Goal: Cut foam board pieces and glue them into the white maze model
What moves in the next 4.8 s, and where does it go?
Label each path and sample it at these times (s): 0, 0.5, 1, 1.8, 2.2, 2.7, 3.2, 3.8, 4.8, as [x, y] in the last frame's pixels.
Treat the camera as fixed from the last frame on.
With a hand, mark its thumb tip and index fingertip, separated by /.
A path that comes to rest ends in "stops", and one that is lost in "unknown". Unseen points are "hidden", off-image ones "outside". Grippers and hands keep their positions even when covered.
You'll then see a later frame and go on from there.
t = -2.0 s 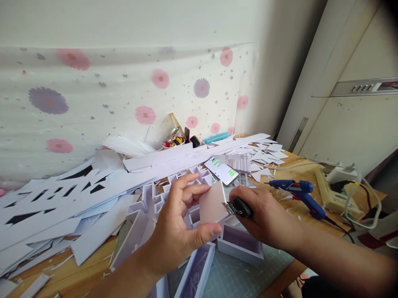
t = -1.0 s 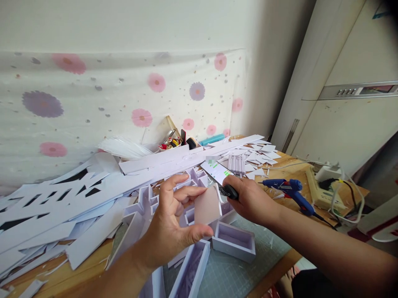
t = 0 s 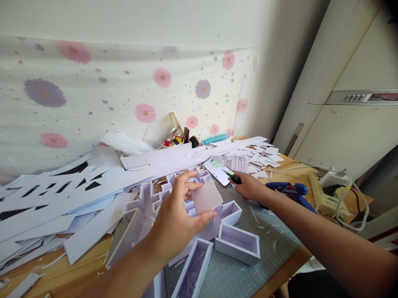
small white foam board square: [207, 197] [206, 198] [206, 201] [205, 199] [211, 202] [212, 211] [217, 219] [208, 204] [214, 209]
black utility knife: [238, 180] [238, 180] [238, 180] [237, 179] [238, 179] [258, 193] [265, 221] [260, 212] [257, 214]
left hand: [213, 210]/[196, 175] [212, 209]/[196, 174] [206, 213]/[199, 176] [209, 212]/[200, 179] [214, 220]/[206, 183] [208, 219]/[209, 180] [213, 225]/[209, 179] [207, 200]/[207, 187] [210, 203]/[216, 207]
right hand: [235, 188]/[231, 184] [234, 188]/[231, 184] [235, 188]/[231, 185] [237, 189]/[231, 185] [237, 189]/[231, 184] [235, 186]/[234, 185] [235, 211]/[228, 199] [251, 210]/[239, 193] unknown

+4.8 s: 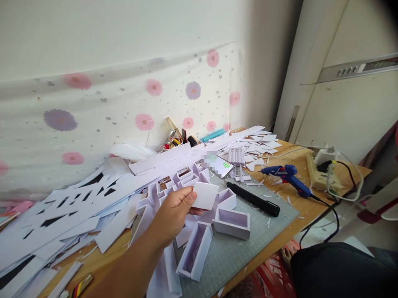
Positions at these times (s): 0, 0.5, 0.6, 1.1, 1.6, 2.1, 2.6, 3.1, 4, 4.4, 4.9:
small white foam board square: [205, 196] [200, 195] [203, 194] [206, 194] [207, 198] [210, 209] [208, 196] [206, 198] [212, 201] [209, 207] [206, 203]
left hand: [199, 191]/[207, 195] [196, 190]/[202, 195] [197, 189]/[202, 196] [198, 199]/[209, 186] [202, 207]/[208, 188] [196, 211]/[193, 198] [196, 209]/[194, 178] [192, 197]/[184, 171] [190, 189]/[191, 177] [179, 182]/[184, 192] [193, 194]/[190, 181]

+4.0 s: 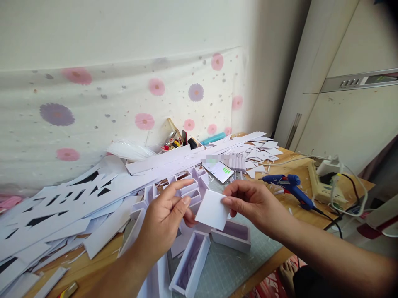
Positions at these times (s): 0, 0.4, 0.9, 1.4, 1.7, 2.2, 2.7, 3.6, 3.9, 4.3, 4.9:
small white foam board square: [213, 209] [211, 217] [206, 211] [207, 213] [209, 211] [210, 210] [204, 213] [208, 222] [208, 223] [206, 221] [200, 207]
left hand: [190, 195]/[191, 181] [180, 187]/[184, 199] [194, 201]/[190, 187] [196, 202]/[191, 187] [199, 205]/[192, 187] [199, 208]/[194, 185] [196, 210]/[202, 193] [201, 218]/[211, 210] [199, 218]/[210, 213] [200, 217]/[209, 210] [190, 202]/[195, 192]
right hand: [219, 200]/[224, 203] [218, 205]/[223, 209] [215, 204]/[220, 207] [215, 204]/[221, 207] [215, 203]/[222, 205] [220, 209]/[224, 209] [233, 200]/[232, 200] [236, 211]/[234, 213] [243, 205]/[241, 209] [317, 203]/[319, 210] [285, 183]/[289, 184]

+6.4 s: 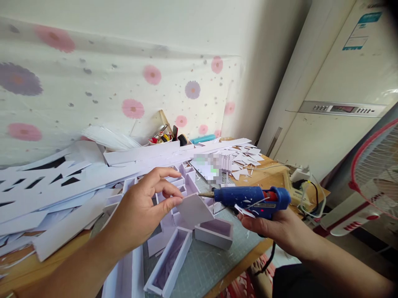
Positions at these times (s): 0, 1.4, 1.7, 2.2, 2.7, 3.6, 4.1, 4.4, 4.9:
small white foam board square: [195, 210] [190, 190] [190, 190] [188, 188] [185, 183] [187, 189] [184, 185] [182, 180] [182, 177]
blue hot glue gun: [254, 201] [269, 198] [266, 198] [262, 200] [262, 206] [265, 204] [264, 209] [264, 215] [266, 211]
left hand: [182, 193]/[176, 179] [179, 183]/[167, 169] [181, 184]/[169, 170] [180, 183]/[168, 169] [176, 182]/[164, 166] [181, 184]/[169, 170] [176, 181]/[166, 167] [173, 179]/[164, 166] [173, 180]/[164, 167]
right hand: [240, 220]/[240, 219] [247, 213]/[245, 210] [247, 212]/[246, 208] [247, 215]/[241, 200] [248, 219]/[248, 220] [248, 214]/[251, 220] [245, 220]/[243, 225] [245, 225]/[249, 236] [245, 220]/[252, 233]

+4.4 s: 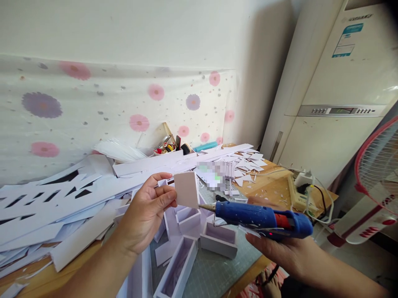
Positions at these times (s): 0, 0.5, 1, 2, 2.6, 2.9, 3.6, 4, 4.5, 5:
blue hot glue gun: [264, 220] [265, 217] [261, 214] [239, 234] [237, 233] [243, 232] [263, 226] [271, 213] [258, 202] [255, 201]
left hand: [178, 189]/[169, 177] [178, 189]/[169, 178] [179, 189]/[169, 177] [178, 192]/[168, 182] [177, 192]/[168, 183] [178, 192]/[168, 182] [177, 193]/[169, 183] [181, 194]/[171, 183] [181, 194]/[173, 183] [184, 196]/[177, 186]
right hand: [245, 230]/[250, 242] [246, 225]/[253, 239] [243, 224]/[247, 234] [233, 240]/[229, 237] [231, 236]/[231, 239] [235, 235]/[236, 238] [247, 226]/[247, 231] [247, 220]/[253, 228] [251, 231]/[254, 231] [247, 229]/[249, 227]

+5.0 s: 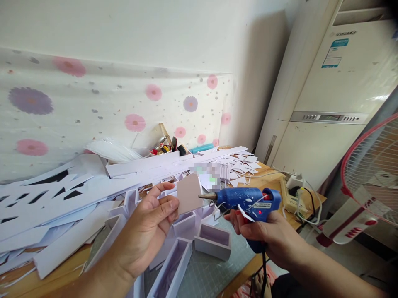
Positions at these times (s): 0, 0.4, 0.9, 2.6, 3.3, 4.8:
small white foam board square: [189, 194] [187, 190] [186, 190] [186, 196] [188, 205] [189, 216]
blue hot glue gun: [249, 203] [252, 204] [253, 204] [261, 188] [259, 201] [259, 201]
left hand: [180, 198]/[173, 187] [177, 196]/[170, 185] [177, 197]/[170, 185] [174, 196]/[166, 180] [178, 206]/[177, 184] [179, 210]/[188, 196]
right hand: [241, 230]/[243, 229] [243, 232]/[245, 229] [243, 230]/[246, 229] [255, 197]/[256, 194] [263, 187]/[265, 176] [194, 211]/[191, 213]

